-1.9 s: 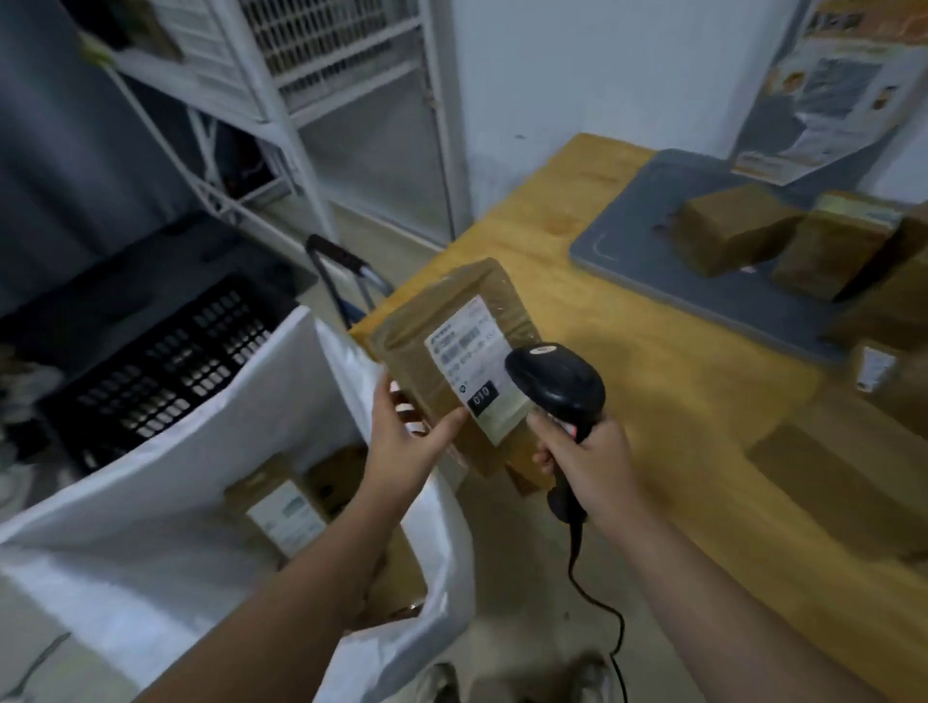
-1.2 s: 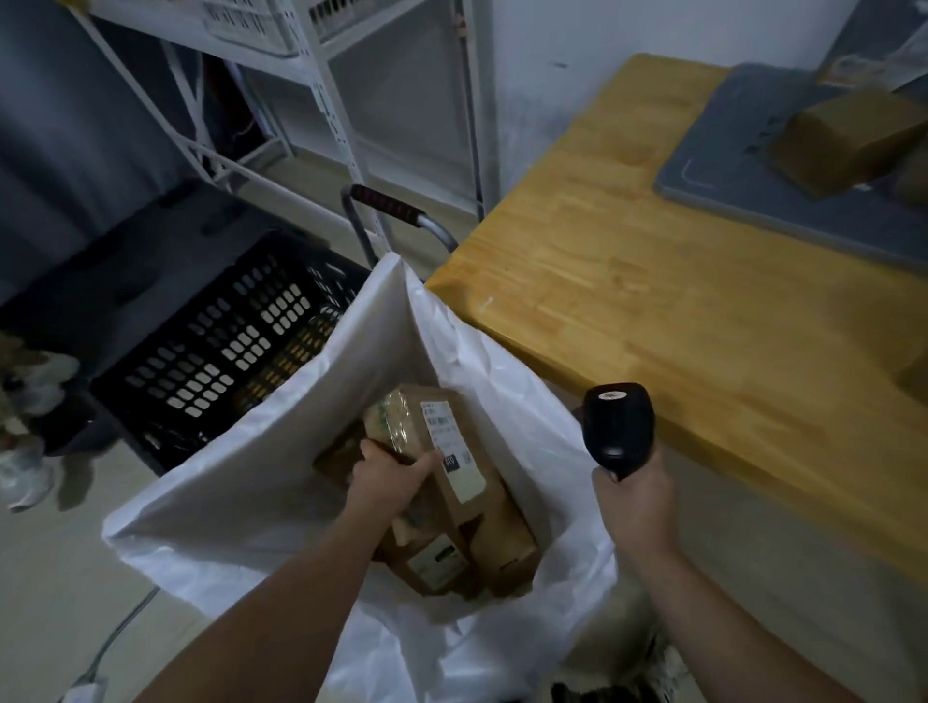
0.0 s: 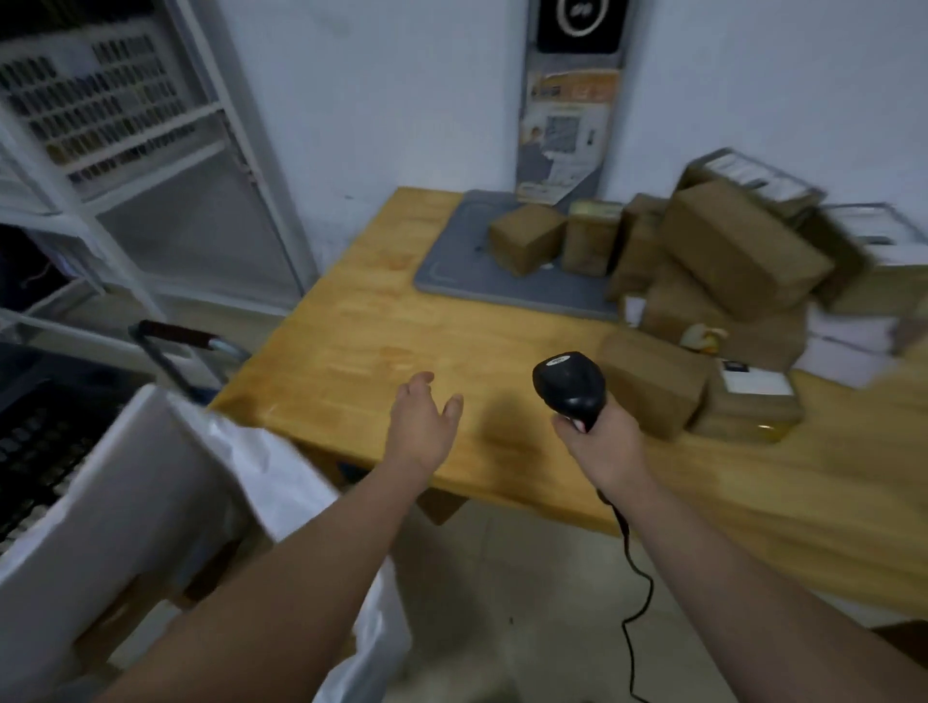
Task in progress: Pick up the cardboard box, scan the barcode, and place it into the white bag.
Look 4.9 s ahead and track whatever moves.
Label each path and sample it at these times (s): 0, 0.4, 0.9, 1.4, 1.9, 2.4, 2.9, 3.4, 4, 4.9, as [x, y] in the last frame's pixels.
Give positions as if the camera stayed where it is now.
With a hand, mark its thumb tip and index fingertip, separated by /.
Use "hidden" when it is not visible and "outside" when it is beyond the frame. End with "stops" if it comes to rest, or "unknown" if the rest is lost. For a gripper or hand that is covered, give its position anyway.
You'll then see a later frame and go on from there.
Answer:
black barcode scanner: [571, 391] [761, 402] [744, 386] [695, 375] [665, 354] [633, 305] [608, 286] [607, 288] [615, 282] [612, 317]
small cardboard box with large white label: [652, 380] [652, 380] [658, 381] [590, 407] [572, 357] [545, 320] [536, 306] [533, 304] [528, 305] [529, 312]
left hand: [456, 390]/[428, 370] [659, 396]/[626, 372] [692, 399]/[676, 336] [604, 348]/[551, 353] [572, 317]/[532, 314] [555, 328]/[537, 325] [546, 314]/[510, 297] [544, 312]/[513, 293] [542, 315]/[508, 290] [542, 317]/[517, 312]
right hand: [559, 415]/[571, 409] [740, 427]/[755, 422] [724, 405]/[734, 399] [661, 386]/[670, 376] [620, 370]/[633, 357] [607, 313]/[616, 322] [580, 303]/[585, 316] [586, 301]/[589, 319] [595, 296]/[599, 314] [592, 332]/[593, 341]

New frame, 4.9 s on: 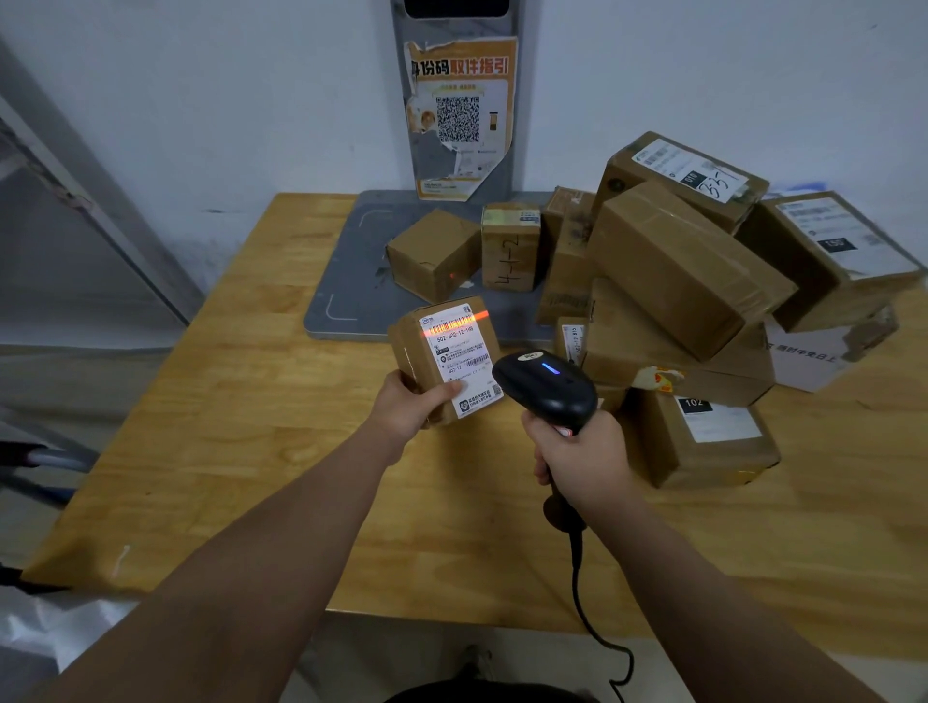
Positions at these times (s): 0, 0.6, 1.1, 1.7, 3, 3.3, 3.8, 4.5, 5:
black barcode scanner: [548, 393] [540, 418] [402, 646] outside [702, 436] [900, 287] [789, 247] [768, 322] [720, 344]
small cardboard box with large white label: [450, 358] [434, 381] [242, 644] outside hidden hidden hidden hidden hidden
long cardboard box with fragile sticker: [689, 267] [689, 267] [689, 267] [689, 267] [689, 267] [689, 267] [655, 253] [644, 316] [571, 355]
left hand: [462, 383]/[433, 370] [451, 406]/[419, 395] outside/[160, 674] outside [532, 446]/[509, 403] [657, 360]/[620, 336] [714, 237]/[602, 267] [654, 345]/[607, 325] [571, 318]/[488, 323]
right hand: [525, 418]/[528, 429] [515, 442]/[523, 471] [370, 691]/outside outside [663, 462]/[672, 485] [811, 319]/[856, 334] [741, 274]/[731, 262] [719, 358]/[685, 329] [655, 387]/[658, 361]

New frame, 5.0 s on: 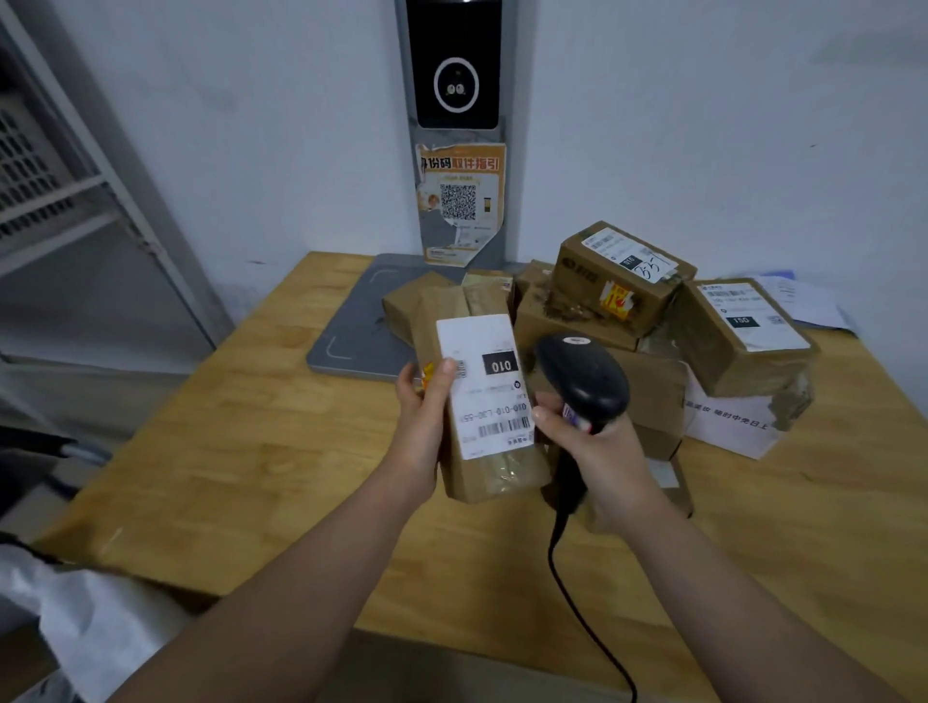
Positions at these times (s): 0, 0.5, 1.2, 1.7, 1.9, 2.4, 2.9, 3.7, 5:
black barcode scanner: [583, 384] [543, 383] [518, 356] [557, 382] [554, 384] [529, 393] [518, 396] [501, 412] [214, 658]
long cardboard box with fragile sticker: [481, 388] [443, 348] [433, 454] [492, 419] [495, 426] [480, 440] [459, 429] [435, 410] outside
left hand: [469, 355]/[427, 360] [413, 331]/[408, 344] [453, 416]/[427, 383] [461, 355]/[446, 364] [455, 373]/[441, 371] [429, 397]/[439, 399] [407, 377]/[406, 388] [393, 369]/[385, 376] outside
right hand: [532, 415]/[538, 395] [489, 385]/[493, 375] [471, 390]/[497, 381] [504, 412]/[529, 394] [504, 419]/[533, 389] [488, 428]/[518, 395] [488, 422]/[501, 430] [482, 438]/[496, 466] outside/[194, 691]

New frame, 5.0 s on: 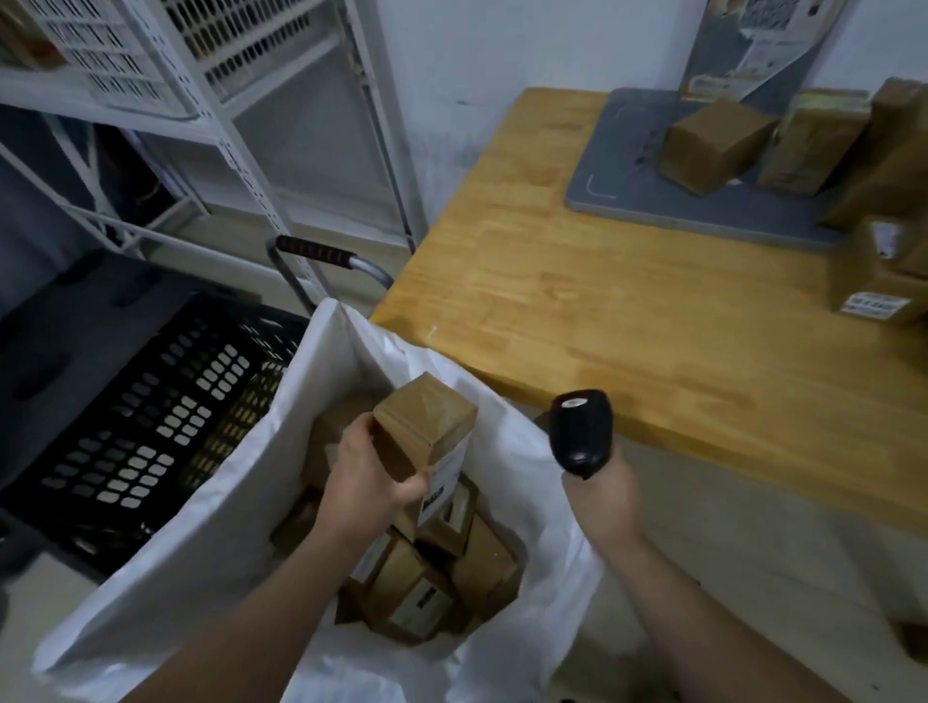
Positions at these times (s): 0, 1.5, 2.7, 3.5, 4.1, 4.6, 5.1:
black barcode scanner: [581, 432] [765, 361] outside outside outside outside outside
left hand: [435, 471]/[385, 415] [642, 366]/[625, 349] outside outside outside outside outside/[898, 164]
right hand: [570, 471]/[570, 453] [740, 403]/[753, 393] outside outside outside outside outside

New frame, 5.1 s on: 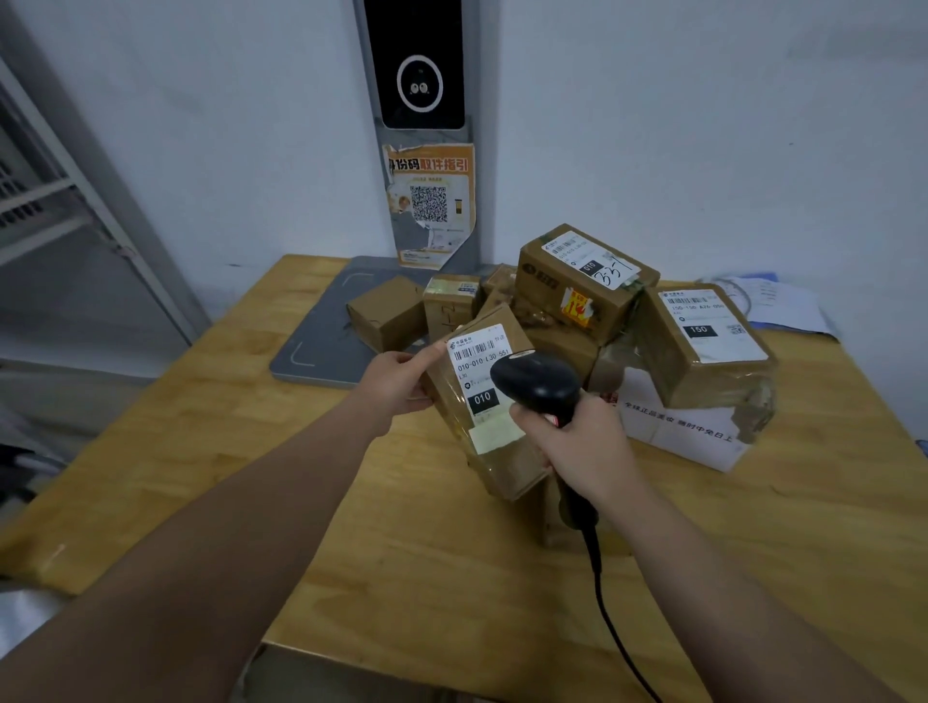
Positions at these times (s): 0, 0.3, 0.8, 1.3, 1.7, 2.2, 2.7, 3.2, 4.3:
black barcode scanner: [539, 388] [548, 386] [555, 380] [556, 382] [458, 420] [80, 647] outside outside [404, 494]
wide cardboard box with pale yellow label: [493, 401] [493, 392] [493, 389] [494, 392] [379, 420] outside outside outside hidden
left hand: [445, 344]/[429, 362] [437, 350]/[440, 362] [435, 348]/[430, 359] [433, 353]/[427, 364] [311, 405]/[316, 418] outside outside outside [313, 503]/[316, 487]
right hand: [513, 409]/[526, 419] [527, 414]/[535, 416] [533, 402]/[543, 423] [531, 401]/[541, 421] [428, 443]/[443, 466] outside outside outside [395, 530]/[398, 543]

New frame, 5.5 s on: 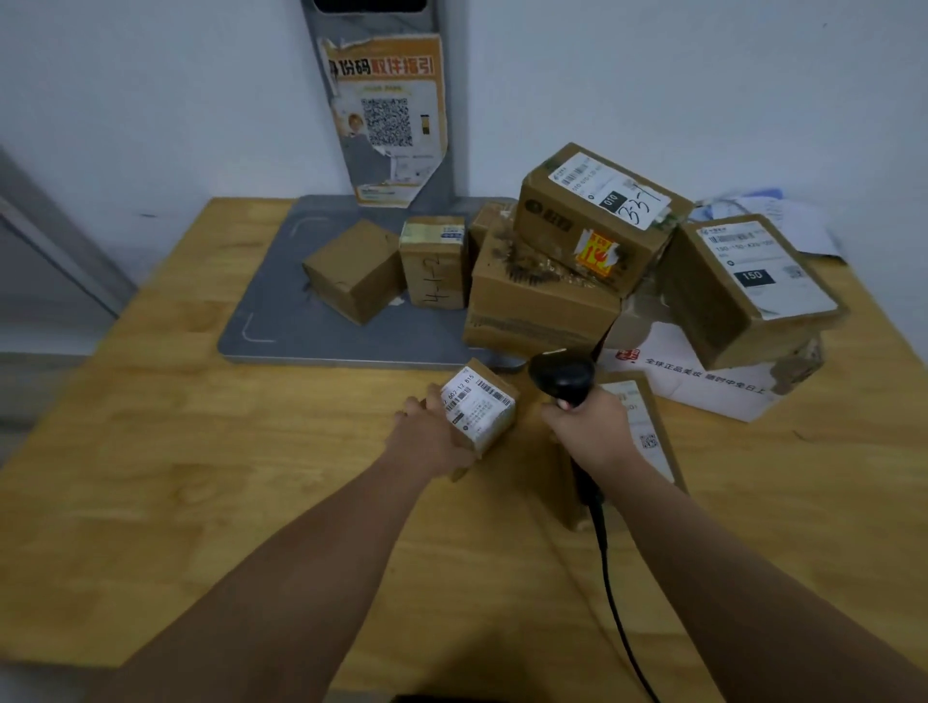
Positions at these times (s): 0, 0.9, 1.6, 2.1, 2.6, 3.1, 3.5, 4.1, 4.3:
black barcode scanner: [563, 380] [533, 384] [496, 427] [493, 425] [356, 516] outside outside outside outside
tiny cardboard box with white labels: [476, 409] [429, 404] [411, 394] [407, 395] [281, 483] outside outside outside outside
left hand: [477, 453]/[429, 379] [392, 395]/[369, 392] [382, 384]/[352, 371] [380, 383]/[349, 371] [252, 472]/[235, 465] outside outside outside outside/[80, 682]
right hand: [542, 407]/[551, 414] [506, 430]/[515, 404] [487, 472]/[503, 492] [484, 472]/[504, 493] [352, 575]/[366, 593] outside outside outside outside

